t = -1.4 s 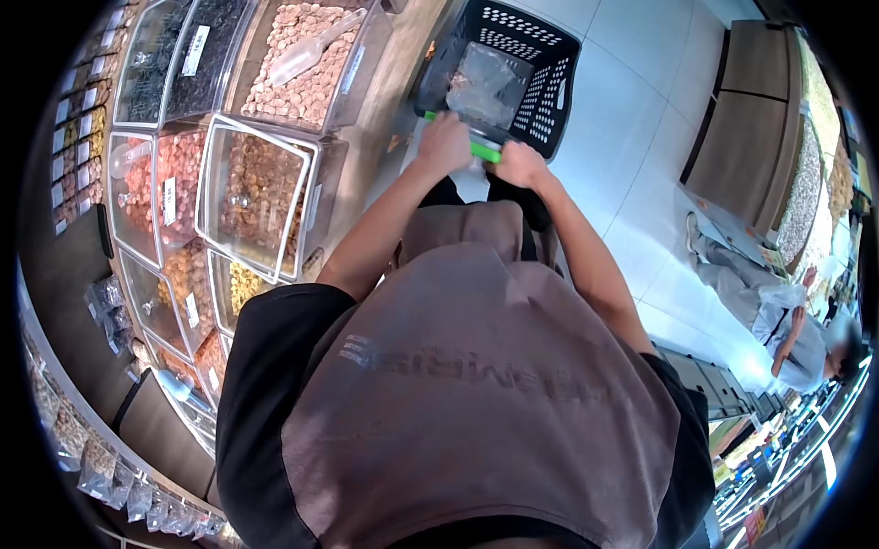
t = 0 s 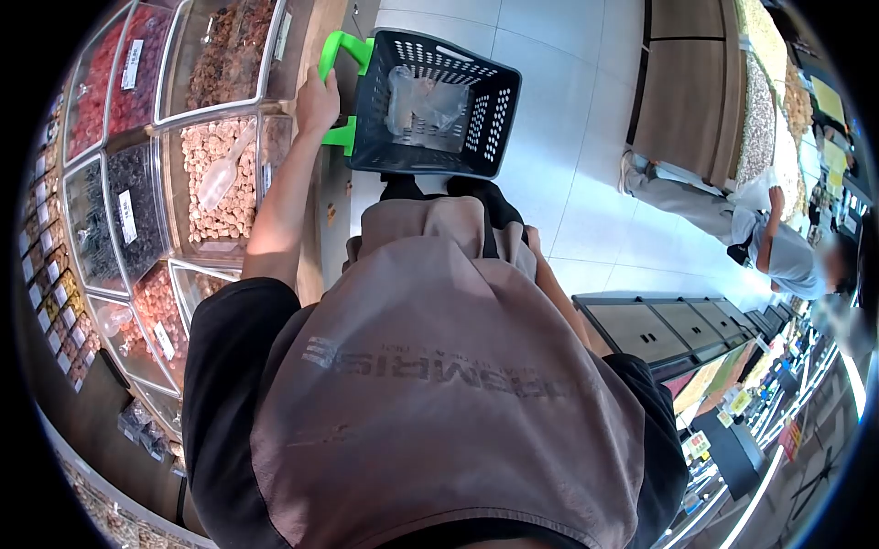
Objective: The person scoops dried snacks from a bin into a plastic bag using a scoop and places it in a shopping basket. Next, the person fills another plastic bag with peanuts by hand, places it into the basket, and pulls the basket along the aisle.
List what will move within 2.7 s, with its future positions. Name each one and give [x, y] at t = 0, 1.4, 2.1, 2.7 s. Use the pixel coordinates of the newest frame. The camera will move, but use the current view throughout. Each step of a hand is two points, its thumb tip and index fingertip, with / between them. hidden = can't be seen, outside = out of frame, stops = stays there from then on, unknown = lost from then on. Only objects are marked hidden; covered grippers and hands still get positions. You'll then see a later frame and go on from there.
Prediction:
clear plastic bag of brown snacks: [435, 108] [434, 101] [468, 95] [481, 283]
left hand: [334, 73]/[322, 72] [436, 117]/[431, 118] [421, 96]/[418, 119] [518, 369]/[502, 394]
right hand: [514, 224]/[516, 231] [449, 89]/[456, 88] [521, 69]/[532, 98] [495, 248]/[490, 218]

